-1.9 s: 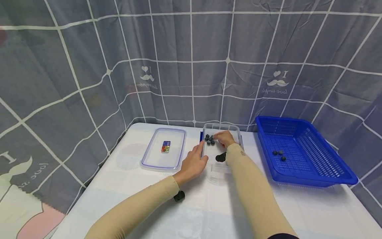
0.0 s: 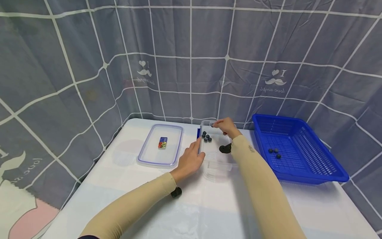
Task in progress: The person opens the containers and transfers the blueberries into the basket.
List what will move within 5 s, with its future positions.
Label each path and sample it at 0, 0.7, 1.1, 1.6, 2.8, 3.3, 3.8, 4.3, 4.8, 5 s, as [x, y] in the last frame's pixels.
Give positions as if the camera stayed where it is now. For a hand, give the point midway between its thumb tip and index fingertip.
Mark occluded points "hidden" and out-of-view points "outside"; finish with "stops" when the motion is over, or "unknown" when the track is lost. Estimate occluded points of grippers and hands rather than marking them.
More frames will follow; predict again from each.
blueberry: [212, 125] [220, 122] [231, 118] [252, 120] [280, 146] [285, 147] [290, 149] [296, 151] stops
right hand: [211, 125] [220, 120] [230, 118] [252, 120] [284, 147] [281, 145] [256, 127] [237, 122] [217, 124] [213, 126]

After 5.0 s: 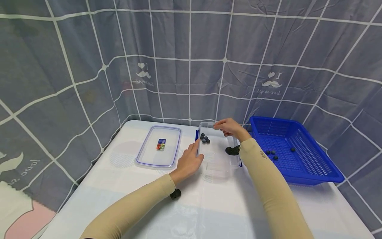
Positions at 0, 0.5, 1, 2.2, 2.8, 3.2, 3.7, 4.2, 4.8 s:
blueberry: [208, 141] [208, 141] [208, 141] [208, 142] [208, 139] [211, 132] [217, 126] [226, 123] [243, 122]
right hand: [212, 127] [206, 132] [206, 138] [206, 142] [208, 139] [209, 132] [215, 126] [225, 122] [243, 122]

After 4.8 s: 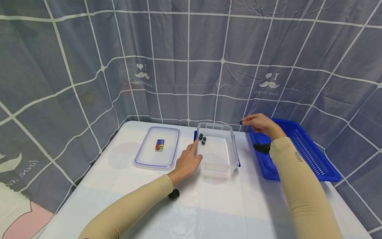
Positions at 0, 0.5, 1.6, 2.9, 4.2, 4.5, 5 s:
blueberry: [241, 122] [256, 127] [269, 144] [260, 143] stops
right hand: [240, 122] [255, 128] [269, 146] [241, 125] [203, 130] [202, 134] [201, 139]

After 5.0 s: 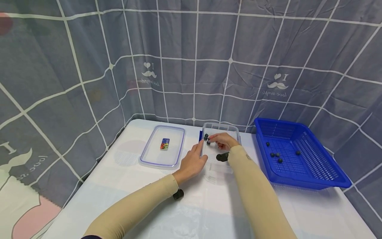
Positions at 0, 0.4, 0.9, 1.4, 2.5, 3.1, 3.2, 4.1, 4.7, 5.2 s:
blueberry: [208, 143] [208, 143] [209, 143] [209, 143] [214, 134] [225, 126] [228, 126] [258, 126] [273, 138] [280, 149]
right hand: [207, 139] [207, 141] [207, 143] [207, 143] [212, 134] [224, 125] [226, 125] [257, 126] [272, 137] [280, 150]

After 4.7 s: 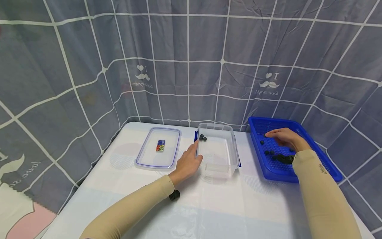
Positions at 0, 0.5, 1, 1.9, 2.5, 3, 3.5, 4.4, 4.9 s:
blueberry: [266, 135] [272, 147] [270, 156] stops
right hand: [265, 136] [273, 148] [277, 149] [243, 126] [221, 126] [210, 128] [205, 131] [204, 137] [203, 139]

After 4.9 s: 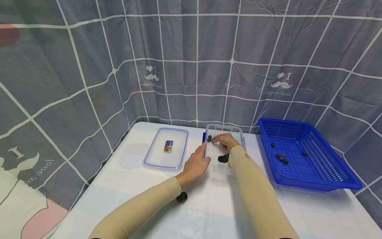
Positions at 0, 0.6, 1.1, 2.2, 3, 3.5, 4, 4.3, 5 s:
blueberry: [213, 141] [213, 141] [213, 136] [225, 127] [251, 126] [268, 131] [276, 141] [279, 146] hidden
right hand: [211, 140] [212, 140] [212, 136] [224, 127] [251, 125] [267, 130] [275, 141] [277, 147] [273, 142]

